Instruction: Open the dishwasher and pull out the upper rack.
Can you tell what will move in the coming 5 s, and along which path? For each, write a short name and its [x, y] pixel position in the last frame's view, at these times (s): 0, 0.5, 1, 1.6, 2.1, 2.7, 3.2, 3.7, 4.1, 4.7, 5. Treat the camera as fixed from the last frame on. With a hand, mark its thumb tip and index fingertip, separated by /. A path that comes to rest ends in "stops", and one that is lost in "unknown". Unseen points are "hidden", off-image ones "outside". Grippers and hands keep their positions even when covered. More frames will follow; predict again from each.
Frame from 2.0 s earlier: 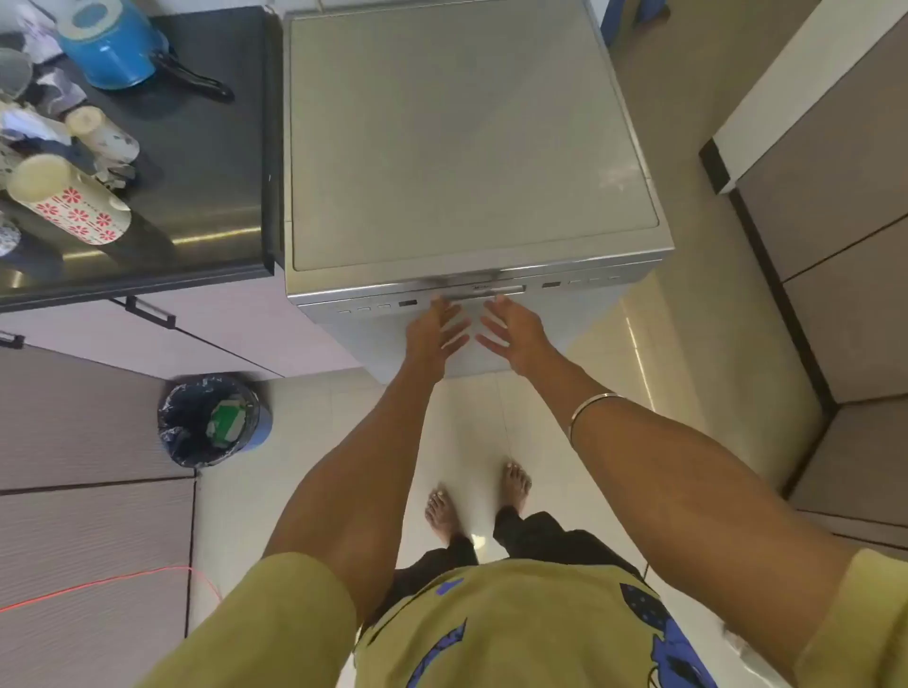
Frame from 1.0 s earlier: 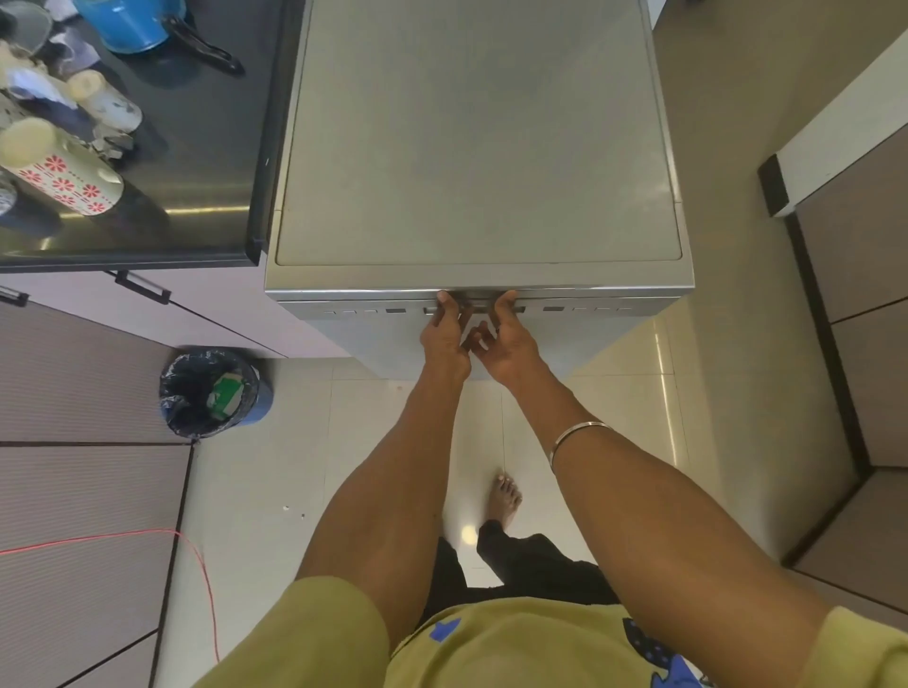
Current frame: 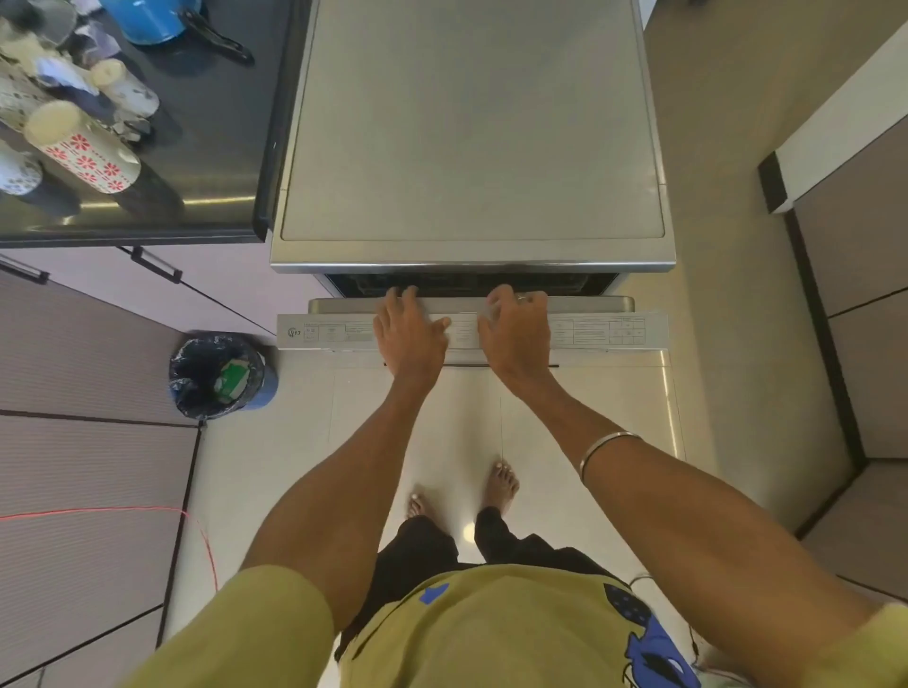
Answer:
steel dishwasher door: [472, 329] [468, 375] [462, 453] [471, 467] [467, 458] stops
wire upper dishwasher rack: hidden [459, 297] [459, 297] [459, 297] [459, 297] [459, 297] [459, 297] [464, 276] [464, 278] [465, 307] [464, 334]
left hand: [445, 318]/[413, 294] [446, 373]/[423, 340] [427, 488]/[426, 463] [429, 582]/[434, 546] [439, 576]/[441, 552] [431, 538]/[437, 516] [433, 405]/[430, 379] [438, 307]/[434, 286] [443, 324]/[437, 310] [433, 388]/[434, 373] [434, 425]/[437, 418]
right hand: [478, 318]/[492, 301] [486, 379]/[509, 335] [489, 506]/[506, 463] [496, 584]/[499, 548] [503, 586]/[494, 554] [502, 560]/[502, 521] [502, 408]/[508, 375] [492, 307]/[493, 282] [493, 313]/[487, 305] [489, 381]/[484, 373] [488, 416]/[485, 413]

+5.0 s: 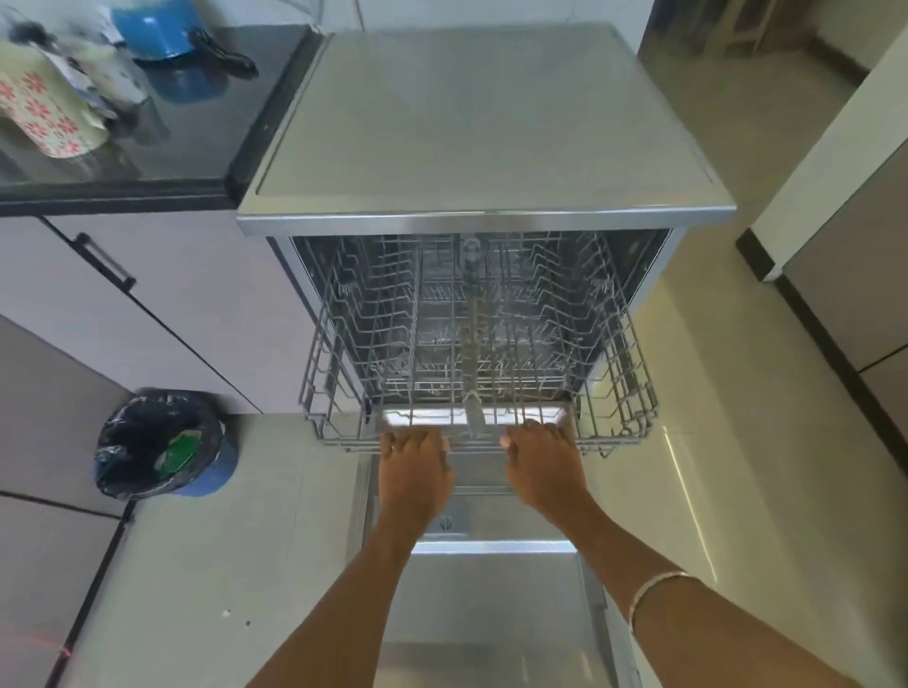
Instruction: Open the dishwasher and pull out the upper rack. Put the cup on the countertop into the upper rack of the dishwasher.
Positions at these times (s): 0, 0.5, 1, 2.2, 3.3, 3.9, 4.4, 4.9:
wire upper dishwasher rack: [475, 338] [480, 424] [481, 438] [478, 424] [512, 404] stops
left hand: [438, 456]/[441, 449] [427, 633]/[436, 619] [433, 642]/[432, 645] outside outside outside outside outside
right hand: [512, 439]/[506, 439] [534, 606]/[525, 613] [535, 638]/[528, 623] outside outside outside [11, 220]/[24, 220] outside

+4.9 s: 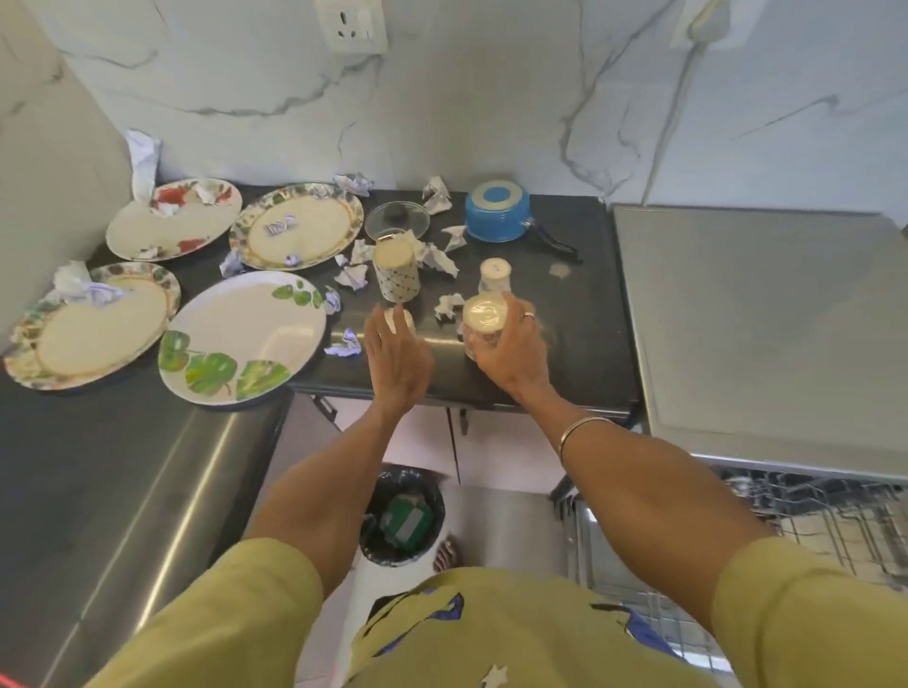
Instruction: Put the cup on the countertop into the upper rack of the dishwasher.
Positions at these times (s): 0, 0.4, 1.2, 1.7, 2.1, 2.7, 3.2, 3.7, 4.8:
red floral mug: [484, 322] [481, 321] [478, 323] [511, 348] [548, 430] [669, 620] outside outside [736, 586]
small white patterned cup: [399, 322] [406, 325] [418, 335] [429, 345] [484, 398] [596, 546] [716, 687] outside [693, 515]
left hand: [417, 348]/[396, 315] [419, 331]/[401, 313] [435, 343]/[415, 324] [444, 357]/[426, 332] [496, 418]/[485, 385] [612, 575]/[604, 534] outside/[726, 680] outside/[723, 661] [707, 540]/[701, 506]
right hand: [472, 337]/[504, 298] [458, 322]/[480, 292] [460, 332]/[480, 294] [487, 360]/[517, 321] [512, 441]/[558, 410] [631, 624]/[703, 617] outside outside [711, 593]/[765, 573]

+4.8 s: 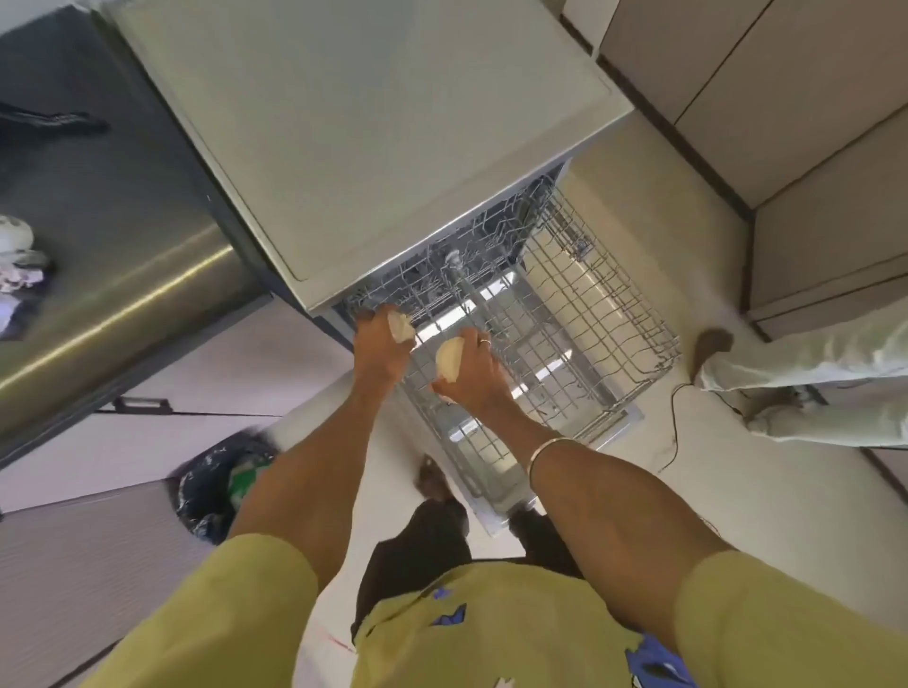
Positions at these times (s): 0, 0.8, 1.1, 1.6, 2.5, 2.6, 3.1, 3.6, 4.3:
red floral mug: [453, 363] [412, 354] stops
small white cup with cream base: [11, 236] [11, 236] [11, 236] [11, 236] [11, 236] [11, 236] [11, 236] [11, 236] outside
left hand: [417, 343]/[400, 317] [397, 315]/[391, 293] [397, 339]/[391, 298] [404, 362]/[389, 326] [228, 534]/[216, 503] [189, 567]/[175, 533] [2, 619]/[10, 597] outside outside
right hand: [428, 390]/[462, 339] [429, 376]/[414, 321] [427, 377]/[429, 326] [431, 358]/[443, 327] [273, 483]/[271, 443] [231, 516]/[232, 471] [71, 550]/[85, 482] outside outside

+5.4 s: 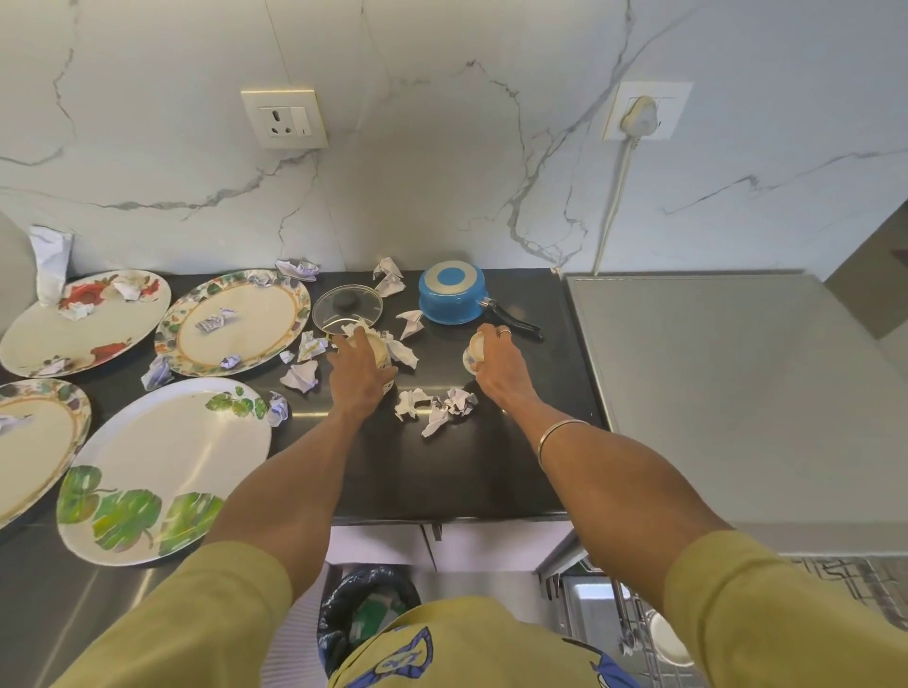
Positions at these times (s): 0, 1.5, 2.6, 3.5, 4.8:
cream dotted mug: [376, 355] [662, 612] outside outside hidden
small white cup with cream base: [475, 353] outside outside outside outside
left hand: [395, 372]/[360, 333] [671, 650]/[671, 562] outside outside outside
right hand: [474, 368]/[480, 332] outside outside outside outside

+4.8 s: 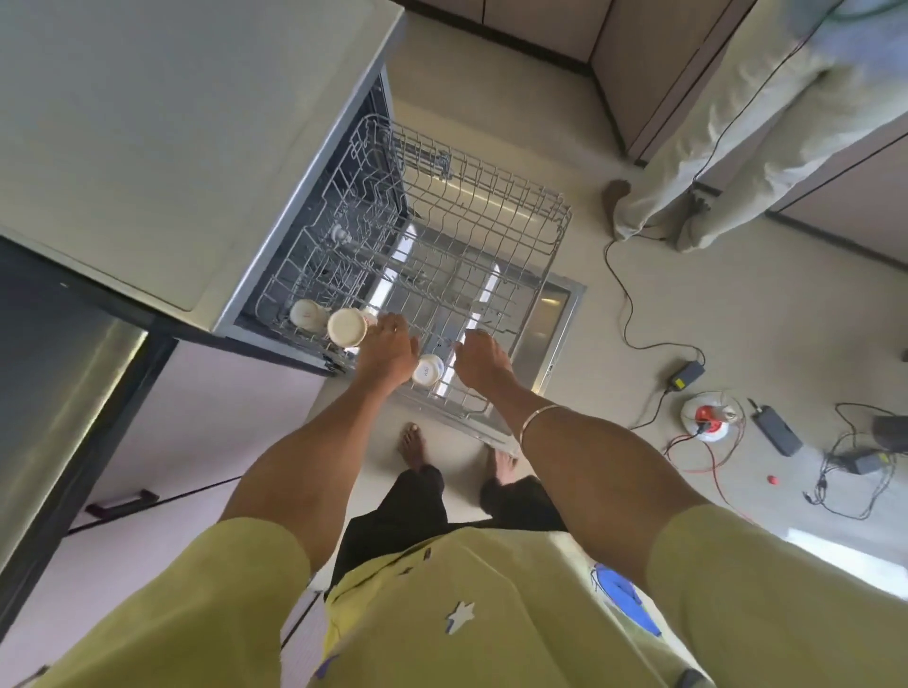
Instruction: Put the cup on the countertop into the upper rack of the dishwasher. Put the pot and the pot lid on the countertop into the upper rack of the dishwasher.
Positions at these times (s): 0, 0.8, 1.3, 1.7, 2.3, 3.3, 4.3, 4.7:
left hand: [414, 335]/[395, 317] [312, 386]/[293, 375] [71, 512]/[38, 501] outside outside outside outside outside
right hand: [459, 345]/[467, 343] [366, 347]/[384, 329] [144, 442]/[157, 422] outside/[18, 484] outside outside outside outside

